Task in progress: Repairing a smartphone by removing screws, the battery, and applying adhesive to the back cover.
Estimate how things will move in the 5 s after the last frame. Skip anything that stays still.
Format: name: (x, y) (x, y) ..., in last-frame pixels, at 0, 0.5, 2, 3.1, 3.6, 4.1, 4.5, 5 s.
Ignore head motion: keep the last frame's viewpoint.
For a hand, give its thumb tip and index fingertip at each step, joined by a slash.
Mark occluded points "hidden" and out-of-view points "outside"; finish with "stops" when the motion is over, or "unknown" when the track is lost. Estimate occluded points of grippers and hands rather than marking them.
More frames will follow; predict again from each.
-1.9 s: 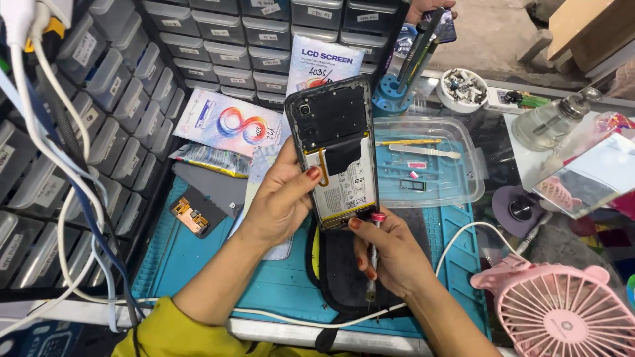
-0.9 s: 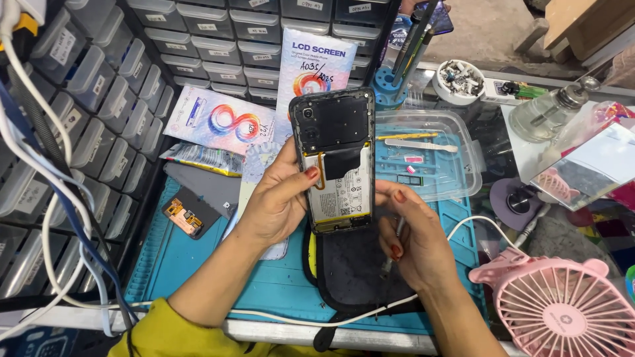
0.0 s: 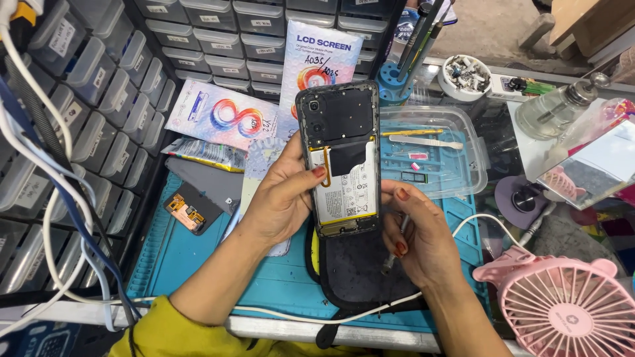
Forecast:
opened smartphone with exposed battery: (340, 159) (345, 160) (372, 227) (383, 247) (371, 251) (363, 249) stops
screwdriver with red cap: (397, 240) (398, 240) (498, 204) (426, 181) (415, 175) (410, 182) (421, 194) (413, 202)
small black SIM tray: (414, 178) (414, 178) (414, 178) (409, 181) (402, 178) (375, 185) (375, 185) (376, 196)
left hand: (325, 171)/(323, 121) (329, 178)/(327, 124) (360, 226)/(380, 188) (382, 247)/(396, 215) (374, 215)/(379, 202) (364, 187)/(371, 179) (360, 182)/(365, 176) (365, 191)/(373, 185)
right hand: (401, 191)/(379, 182) (397, 192)/(378, 183) (488, 190)/(476, 178) (419, 186)/(416, 172) (403, 181)/(409, 179) (383, 183)/(387, 166) (387, 189)/(380, 178) (382, 201)/(380, 174)

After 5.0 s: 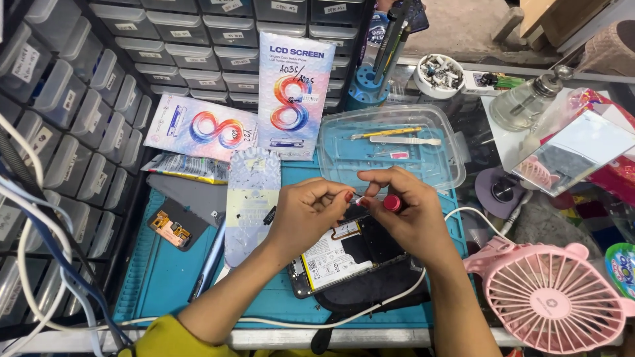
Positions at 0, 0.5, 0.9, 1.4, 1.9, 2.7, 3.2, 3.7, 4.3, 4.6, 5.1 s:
opened smartphone with exposed battery: (345, 254) (345, 254) (345, 254) (345, 254) (345, 254) (312, 202) (311, 221) (327, 200) (312, 203) (292, 203) (274, 209)
screwdriver with red cap: (392, 203) (384, 209) (386, 208) (375, 221) (383, 224) (446, 228) (425, 236) (435, 235) (439, 260) (427, 283) (432, 281)
small black SIM tray: (356, 199) (355, 209) (355, 206) (348, 200) (343, 190) (416, 175) (387, 183) (402, 178) (383, 213) (356, 248) (360, 246)
left hand: (345, 196)/(352, 189) (347, 201)/(358, 197) (348, 211)/(357, 197) (337, 202)/(339, 192) (323, 190)/(334, 181) (282, 164)/(308, 164) (288, 169)/(310, 169) (329, 218)/(344, 174) (332, 196)/(273, 157) (321, 179)/(263, 214) (297, 222)/(267, 223)
right hand: (362, 204)/(358, 178) (359, 214)/(351, 184) (362, 208)/(354, 181) (352, 213)/(348, 194) (366, 198)/(356, 198) (409, 190)/(410, 186) (400, 195)/(392, 191) (414, 191)/(404, 188) (392, 233)/(391, 224) (375, 264)/(370, 254) (380, 259)/(374, 247)

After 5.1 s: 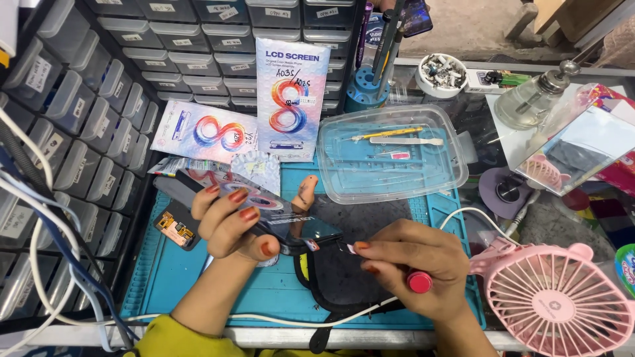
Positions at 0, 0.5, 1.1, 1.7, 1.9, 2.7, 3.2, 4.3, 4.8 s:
opened smartphone with exposed battery: (260, 210) (278, 206) (293, 193) (297, 202) (297, 202) (324, 232) (282, 202) (349, 261) (340, 257)
screwdriver with red cap: (419, 283) (428, 268) (440, 253) (440, 249) (443, 246) (437, 257) hidden (404, 229) (404, 229)
small black SIM tray: (346, 247) (354, 236) (361, 227) (369, 237) (369, 242) hidden hidden hidden hidden
left hand: (287, 223)/(257, 224) (327, 191)/(326, 227) (325, 193)/(345, 212) (331, 199)/(331, 195) (328, 198)/(340, 198) (348, 239)/(353, 227) (296, 202)/(288, 154) (187, 177)/(191, 191) (218, 207)/(159, 182)
right hand: (367, 260)/(361, 248) (372, 248)/(366, 235) (381, 252)/(362, 235) (384, 249)/(364, 235) (383, 243)/(364, 236) (376, 280)/(370, 259) (376, 233)/(390, 239) (385, 241)/(371, 239) (369, 233)/(361, 226)

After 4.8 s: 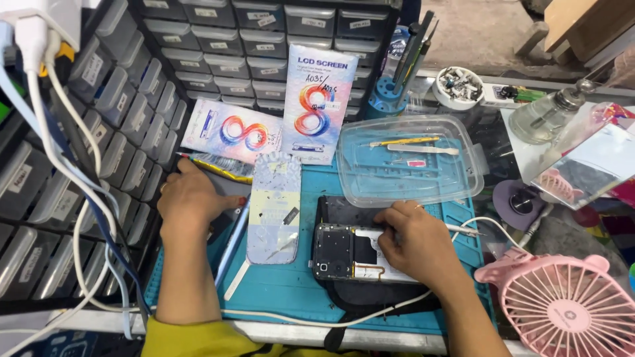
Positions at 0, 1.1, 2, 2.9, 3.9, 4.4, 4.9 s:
opened smartphone with exposed battery: (365, 254) (367, 251) (377, 245) stops
yellow glue tube: (220, 168) (207, 151) (270, 151) (473, 189) (557, 198) (519, 192) (491, 188)
gray phone back cover: (228, 188) (197, 132) (285, 126) (349, 240) (341, 252) (341, 252) (351, 228)
small white glue cap: hidden (255, 181) (327, 183) (395, 205) (351, 241) (312, 202) (311, 200)
left hand: (241, 202)/(186, 175) (182, 145)/(168, 131) (263, 157)/(234, 134) (360, 197)/(354, 165) (336, 218)/(338, 235) (334, 236)/(311, 201) (345, 215)/(355, 202)
right hand: (388, 235)/(380, 227) (384, 229)/(377, 218) (370, 209)/(358, 181) (437, 193)/(415, 182) (518, 192)/(497, 176) (498, 190)/(479, 176) (448, 208)/(431, 201)

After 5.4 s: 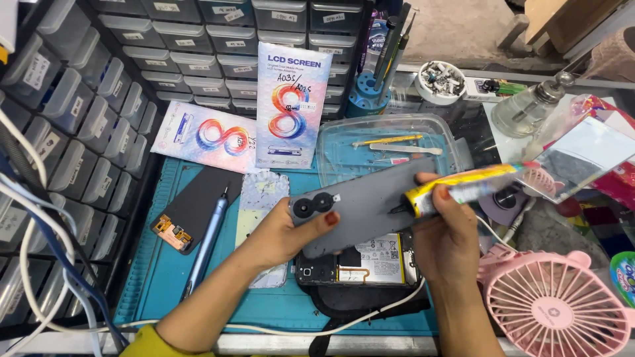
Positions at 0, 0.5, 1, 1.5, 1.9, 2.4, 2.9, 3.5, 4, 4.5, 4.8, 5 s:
yellow glue tube: (464, 186) (413, 249) (402, 246) (407, 248) (409, 246) (415, 239) (412, 239) (425, 235) (429, 231) (434, 228) (435, 228) (440, 224)
gray phone back cover: (359, 208) (365, 192) (365, 194) (367, 194) (368, 194) (367, 195) (367, 196) (367, 197) (367, 199) stops
left hand: (336, 214)/(323, 230) (343, 220)/(347, 230) (353, 228)/(362, 223) (354, 225)/(366, 218) (350, 224)/(361, 227) (351, 221)/(363, 217) (351, 222)/(360, 224) (351, 223)/(358, 231) (352, 223)/(338, 244) stops
right hand: (450, 193)/(440, 175) (371, 241)/(383, 224) (362, 240)/(367, 221) (365, 236)/(373, 218) (367, 234)/(377, 217) (376, 227)/(385, 212) (376, 228)/(384, 213) (389, 219)/(396, 206) (397, 215)/(405, 201) (401, 213)/(408, 199) (400, 213)/(407, 200) (409, 209)/(417, 194)

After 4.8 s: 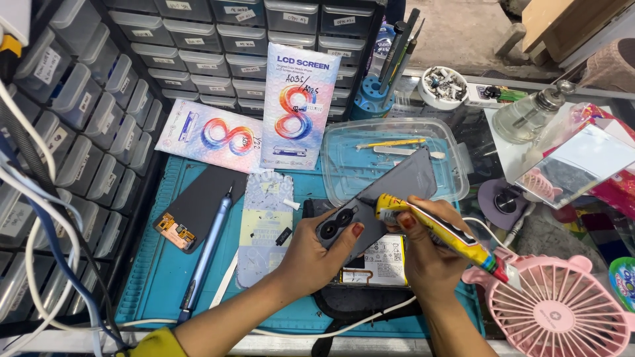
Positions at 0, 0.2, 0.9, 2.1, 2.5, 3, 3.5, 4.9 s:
yellow glue tube: (440, 231) (446, 228) (458, 219) (476, 214) (470, 217) (478, 214) (485, 211) (511, 197)
right hand: (406, 216)/(414, 203) (416, 212)/(423, 198) (429, 205)/(438, 193) (450, 197)/(462, 190) (446, 199)/(457, 190) (451, 196)/(465, 189) (459, 191)/(474, 186) (493, 177)/(481, 171)

